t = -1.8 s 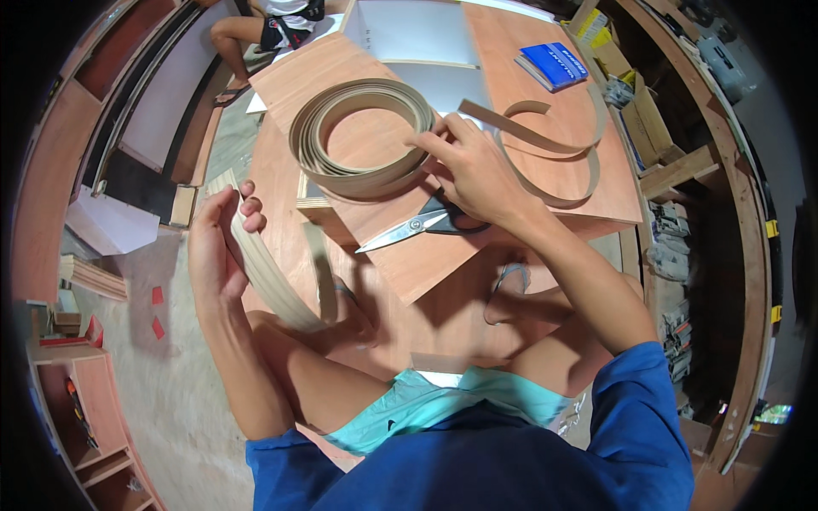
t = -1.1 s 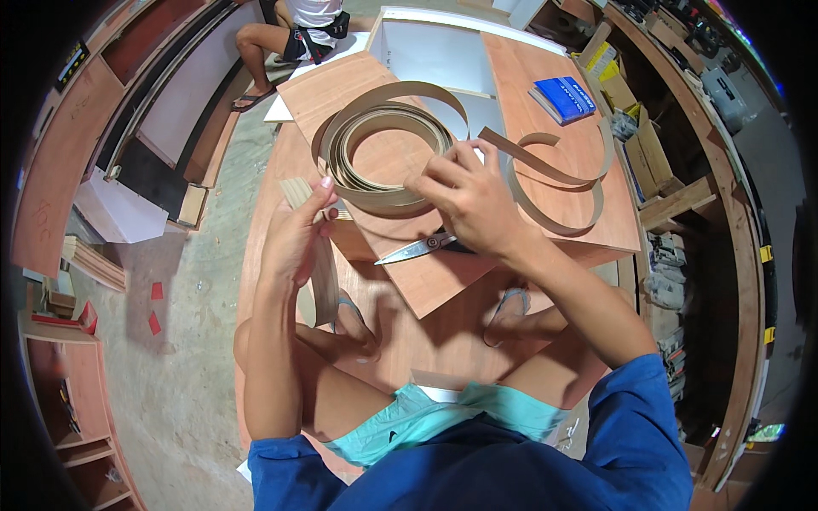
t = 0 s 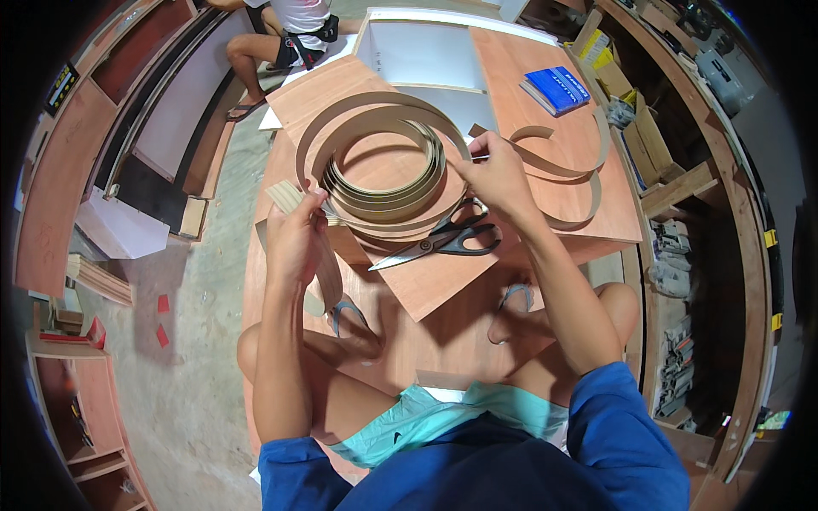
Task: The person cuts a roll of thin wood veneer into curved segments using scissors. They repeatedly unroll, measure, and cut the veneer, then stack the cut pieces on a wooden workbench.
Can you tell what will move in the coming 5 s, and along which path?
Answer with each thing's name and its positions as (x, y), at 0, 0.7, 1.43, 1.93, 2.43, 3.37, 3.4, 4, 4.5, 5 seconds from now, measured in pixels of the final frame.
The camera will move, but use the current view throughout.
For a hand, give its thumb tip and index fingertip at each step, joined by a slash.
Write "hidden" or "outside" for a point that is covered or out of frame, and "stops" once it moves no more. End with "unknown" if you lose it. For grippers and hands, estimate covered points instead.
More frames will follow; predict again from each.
roll of wood veneer: (382, 170) (382, 162) (379, 172) (350, 179) (357, 173) (361, 163) (364, 164) (364, 137) (366, 152) (357, 169)
curved wood veneer strip: (326, 271) (334, 260) (318, 270) (290, 256) (289, 240) (314, 286) (319, 285) (256, 285) (271, 281) (274, 256)
left hand: (320, 191)/(313, 183) (326, 183)/(320, 179) (310, 190)/(312, 195) (242, 189)/(266, 168) (218, 192)/(248, 159) (295, 179)/(279, 137) (300, 181)/(284, 139) (396, 221)/(338, 140) (406, 223)/(370, 157) (384, 262)/(418, 260)
right hand: (458, 164)/(473, 145) (486, 145)/(493, 124) (585, 90)/(541, 64) (363, 273)/(336, 238) (333, 285)/(329, 291) (351, 280)/(364, 209) (354, 272)/(369, 189) (389, 210)/(379, 162) (400, 192)/(395, 170) (395, 122)/(393, 115)

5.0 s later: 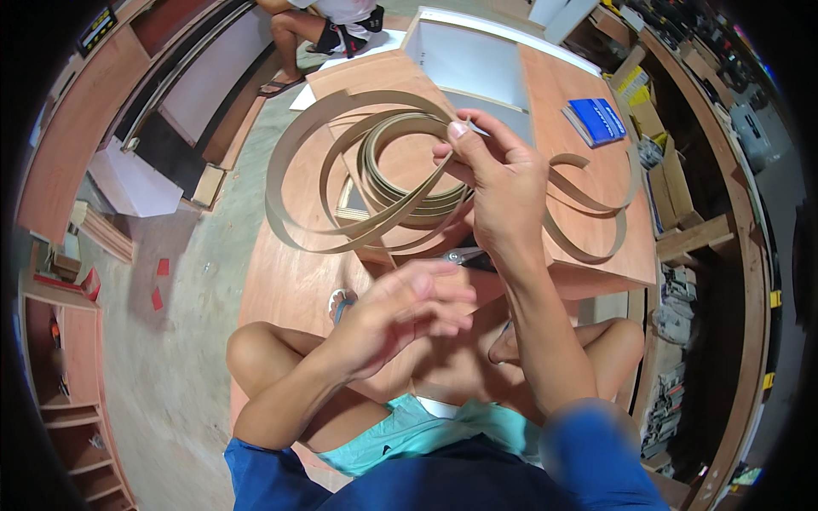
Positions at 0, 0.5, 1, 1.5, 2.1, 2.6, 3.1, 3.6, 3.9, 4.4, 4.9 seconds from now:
roll of wood veneer: (406, 166) (401, 168) (406, 168) (428, 161) (438, 157) (417, 154) (420, 159) (424, 165) (423, 165) (428, 167) (429, 165)
curved wood veneer strip: (300, 243) (305, 212) (421, 265) (460, 226) (465, 230) (453, 228) (470, 242) (486, 288) (481, 289) (484, 325) (339, 382)
left hand: (425, 271)/(455, 273) (311, 188)/(311, 210) (281, 158)/(279, 184) (292, 146)/(294, 177) (295, 139)/(304, 166) (269, 141)/(271, 166) (265, 142)/(272, 169) (269, 132)/(290, 151) (277, 135)/(298, 148) (276, 130)/(304, 152) (308, 158)/(320, 191)
right hand: (457, 126)/(453, 118) (461, 199)/(458, 174) (592, 267)/(588, 240) (617, 240)/(615, 228) (620, 211)/(612, 194) (649, 246)/(643, 232) (667, 274)/(661, 258) (682, 306)/(679, 287) (681, 323)/(680, 303) (678, 354)/(678, 333) (452, 430)/(454, 398)

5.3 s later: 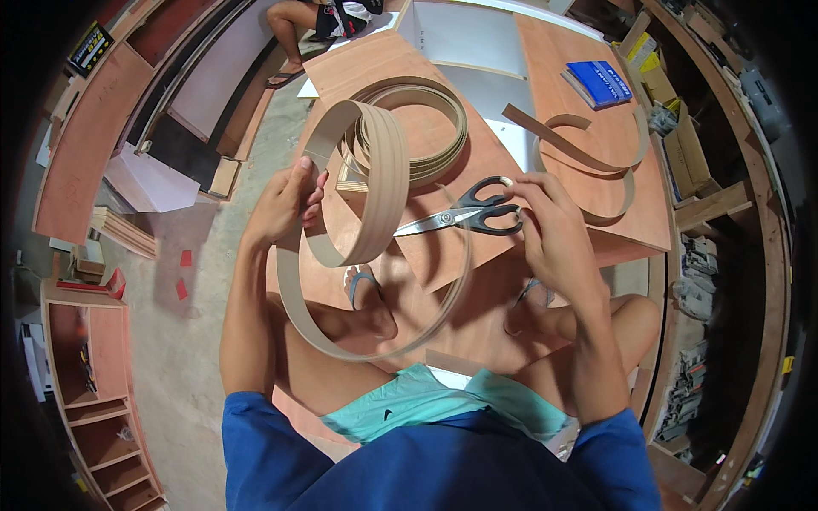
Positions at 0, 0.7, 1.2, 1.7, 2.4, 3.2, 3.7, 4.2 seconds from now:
roll of wood veneer: (409, 132) (400, 137) (397, 135) (393, 135) (389, 140) (389, 141) (393, 138) (400, 137)
curved wood veneer strip: (351, 355) (353, 409) (354, 429) (374, 406) (363, 444) (365, 444) (337, 448) (345, 422)
black-handled scissors: (460, 217) (466, 215) (489, 210) (458, 193) (467, 195) (474, 193) (465, 199) (463, 198)
left hand: (306, 156)/(319, 189) (339, 154)/(353, 185) (361, 150)/(383, 176) (373, 152)/(398, 184) (381, 152)/(398, 190) (382, 152)/(394, 193) (377, 159)/(397, 200) (386, 162)/(395, 202)
right hand: (525, 211)/(510, 191) (500, 234)/(505, 214) (481, 237)/(488, 230) (480, 226)/(469, 214) (475, 234)/(485, 224) (487, 226)/(497, 224) (473, 238)/(482, 228) (479, 226)/(483, 221)

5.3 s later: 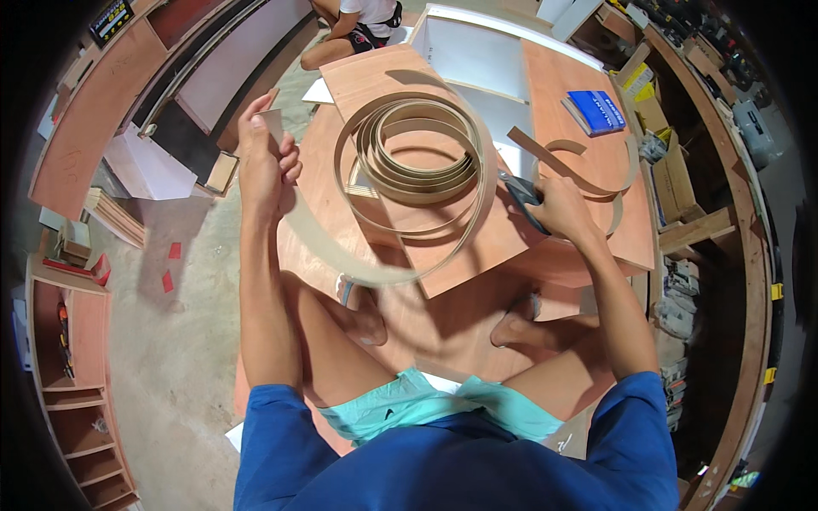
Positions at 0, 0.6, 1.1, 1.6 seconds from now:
curved wood veneer strip: (412, 276) (400, 99) (589, 233) (557, 260)
black-handled scissors: (514, 188) (490, 209) (489, 219) (489, 219)
left hand: (252, 116)/(273, 103) (257, 118)/(281, 102) (527, 94)/(524, 98) (516, 128)/(509, 130)
right hand: (515, 207)/(538, 202) (495, 238)/(502, 221) (643, 176)/(637, 173) (625, 218)/(620, 237)

